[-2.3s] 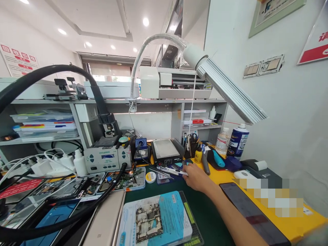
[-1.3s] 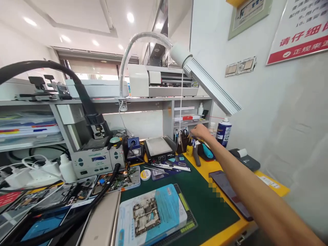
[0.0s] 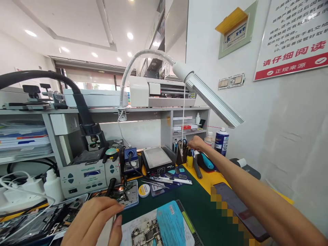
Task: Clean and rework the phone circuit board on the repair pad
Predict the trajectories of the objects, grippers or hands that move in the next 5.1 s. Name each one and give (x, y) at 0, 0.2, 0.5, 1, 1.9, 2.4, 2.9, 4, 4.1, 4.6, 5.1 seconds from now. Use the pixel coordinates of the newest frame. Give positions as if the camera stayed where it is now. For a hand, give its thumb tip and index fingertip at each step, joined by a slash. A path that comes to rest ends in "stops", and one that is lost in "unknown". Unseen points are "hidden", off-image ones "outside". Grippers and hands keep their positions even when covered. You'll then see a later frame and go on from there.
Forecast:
gold-handled precision knife: hidden hidden (188, 140) (167, 166) (150, 184) (155, 189) (154, 199) (155, 199) (154, 200) (155, 199) (160, 191)
phone circuit board: (146, 235) (146, 235) (146, 235) (146, 235) (146, 235) (146, 235) (148, 242) stops
right hand: (185, 140)/(188, 138) (185, 139)/(187, 137) (187, 132)/(190, 131) (174, 145)/(178, 151) (145, 193)/(142, 198) (146, 199)/(151, 198) (148, 210)/(151, 209) (146, 211)/(150, 212) (146, 211)/(150, 211) (147, 210)/(150, 210) (152, 197)/(157, 199)

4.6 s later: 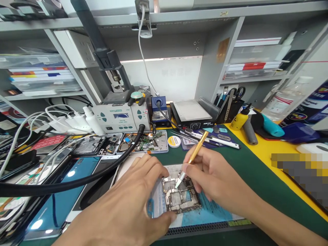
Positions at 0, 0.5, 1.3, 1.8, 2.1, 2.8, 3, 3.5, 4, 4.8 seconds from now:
gold-handled precision knife: (192, 158) (204, 152) (205, 144) (214, 145) (213, 147) (223, 136) (219, 136) (204, 159) stops
phone circuit board: (181, 194) (183, 195) (188, 179) (190, 180) (190, 181) (186, 182) (184, 183) stops
left hand: (166, 210)/(166, 187) (164, 208)/(171, 183) (170, 192)/(183, 179) (172, 191)/(183, 181) (175, 191)/(182, 184) (170, 196)/(177, 181) (173, 198)/(177, 179) (172, 201)/(176, 178) stops
right hand: (181, 166)/(185, 167) (190, 156)/(197, 160) (191, 144)/(188, 158) (194, 148)/(184, 149) (195, 150)/(184, 152) (200, 136)/(195, 146) (200, 135)/(199, 146) (191, 167)/(194, 170) stops

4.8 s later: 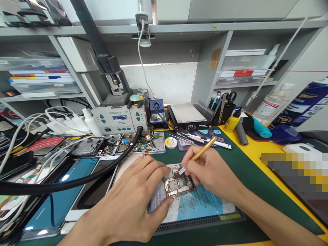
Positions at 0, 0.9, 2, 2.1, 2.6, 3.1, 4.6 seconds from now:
phone circuit board: (178, 181) (178, 181) (178, 182) (178, 182) (178, 182) (178, 182) (181, 189)
left hand: (166, 196)/(174, 175) (167, 196)/(173, 176) (167, 196)/(173, 174) (167, 196)/(173, 175) (166, 195)/(173, 174) (166, 196)/(173, 173) (172, 203)/(172, 177)
right hand: (184, 165)/(188, 169) (184, 166)/(186, 171) (181, 169)/(184, 174) (182, 169)/(184, 174) (183, 169)/(183, 175) (183, 169)/(184, 176) (186, 159)/(191, 166)

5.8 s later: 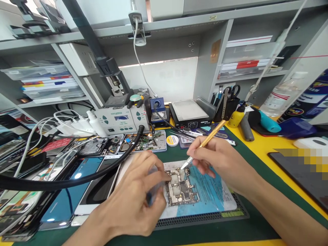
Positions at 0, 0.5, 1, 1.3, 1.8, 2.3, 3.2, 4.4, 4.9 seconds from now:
gold-handled precision knife: (203, 144) (204, 144) (201, 146) (198, 150) (199, 148) stops
left hand: (159, 188)/(172, 184) (164, 176)/(167, 176) (158, 171)/(165, 174) (151, 189)/(165, 190) (156, 175)/(157, 178) (161, 162)/(161, 177) (160, 172)/(160, 174) (151, 165)/(157, 168) (149, 164)/(156, 169)
right hand: (188, 152)/(193, 159) (189, 151)/(194, 158) (185, 156)/(192, 163) (182, 159)/(189, 168) (184, 158)/(191, 166) (182, 154)/(189, 162) (181, 153)/(187, 163) (181, 151)/(189, 164) (180, 155)/(189, 163)

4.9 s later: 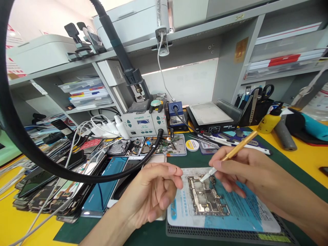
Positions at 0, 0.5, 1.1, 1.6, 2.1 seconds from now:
left hand: (176, 169)/(182, 175) (176, 172)/(182, 175) (178, 178)/(182, 181) (176, 162)/(182, 175) (179, 164)/(182, 176)

